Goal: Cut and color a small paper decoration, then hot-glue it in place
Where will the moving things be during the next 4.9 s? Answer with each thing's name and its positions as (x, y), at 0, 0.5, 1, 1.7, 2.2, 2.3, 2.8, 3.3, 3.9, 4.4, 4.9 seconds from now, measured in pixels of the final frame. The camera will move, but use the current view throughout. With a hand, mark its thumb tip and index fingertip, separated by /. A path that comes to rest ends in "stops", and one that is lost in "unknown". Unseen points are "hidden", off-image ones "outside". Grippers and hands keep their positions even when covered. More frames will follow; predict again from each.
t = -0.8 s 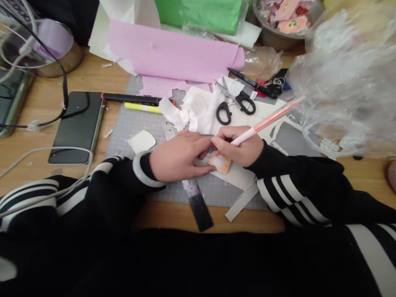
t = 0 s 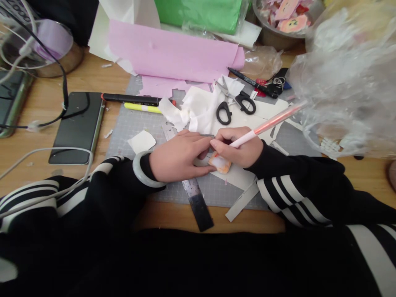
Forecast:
pink and white pen: (265, 126) (265, 129) (265, 132) (265, 135) (265, 137) (265, 138) (265, 137) (264, 129) (265, 141) (230, 137) (230, 137)
left hand: (215, 166)/(203, 159) (215, 166)/(203, 159) (215, 167)/(204, 159) (215, 167)/(204, 159) (215, 166)/(207, 158) (214, 166)/(207, 158) (215, 167)/(208, 157) (215, 167)/(205, 158) (214, 167)/(213, 154) (216, 167)/(214, 155) (215, 167)/(215, 156)
right hand: (210, 144)/(219, 153) (210, 144)/(222, 152) (210, 149)/(224, 152) (208, 150)/(221, 154) (209, 152)/(222, 157) (209, 153)/(222, 158) (208, 153)/(220, 158) (210, 148)/(220, 157) (228, 122)/(228, 120) (273, 98)/(262, 91) (284, 99)/(279, 97)

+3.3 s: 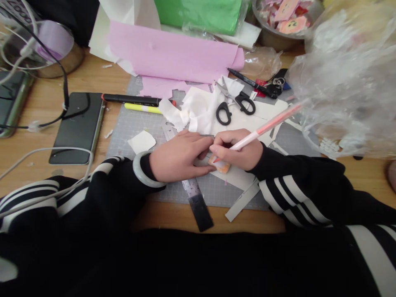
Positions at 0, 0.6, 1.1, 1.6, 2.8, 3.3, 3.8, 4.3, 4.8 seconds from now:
pink and white pen: (263, 130) (265, 141) (230, 136) stops
yellow highlighter: (145, 108) (145, 108) (145, 108) (145, 108) (145, 108) (151, 102) (127, 54) (243, 114) (243, 96)
left hand: (215, 167)/(205, 159) (214, 167)/(213, 154) (216, 167)/(214, 155) (215, 167)/(215, 157) (214, 166)/(220, 155) (216, 167)/(225, 146) (215, 169)/(214, 154) stops
right hand: (210, 148)/(220, 157) (227, 122)/(228, 121) (273, 98)/(261, 92) (284, 99)/(278, 98) (142, 102)/(143, 104) (146, 97)/(139, 86) (92, 42)/(120, 57) (243, 109)/(233, 109) (240, 114)/(238, 112)

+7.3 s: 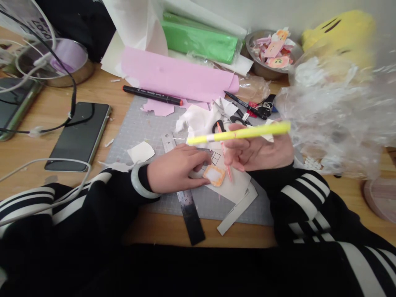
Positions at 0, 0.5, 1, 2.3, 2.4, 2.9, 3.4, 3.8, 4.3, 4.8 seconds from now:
yellow highlighter: (239, 134) (223, 122) (243, 106) (246, 161) (246, 160) (248, 159) (247, 157) (249, 159) stops
right hand: (259, 118)/(225, 134) (229, 139)/(235, 145) (238, 130)/(243, 134) (213, 176)/(218, 174) (213, 176)/(218, 173) (214, 177)/(220, 175) (214, 173)/(220, 172) stops

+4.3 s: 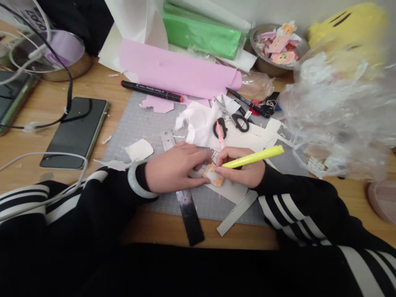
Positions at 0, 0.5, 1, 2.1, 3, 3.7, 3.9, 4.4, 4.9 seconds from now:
yellow highlighter: (251, 158) (253, 159) (251, 157) (243, 163) (239, 158) (241, 151) stops
right hand: (215, 170)/(221, 170) (216, 173)/(221, 171) (216, 171)/(221, 169) (212, 177)/(208, 172) (210, 176)/(210, 173) (214, 171)/(213, 171) (214, 171)/(214, 173) (215, 169)/(215, 170) (216, 171)/(217, 173)

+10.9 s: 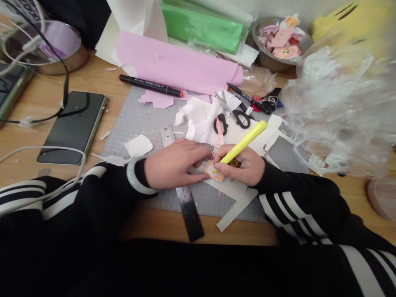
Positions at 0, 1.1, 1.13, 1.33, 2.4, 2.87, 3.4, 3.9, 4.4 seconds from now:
yellow highlighter: (242, 144) (241, 150) (242, 150) (240, 153) (241, 157) (240, 154) stops

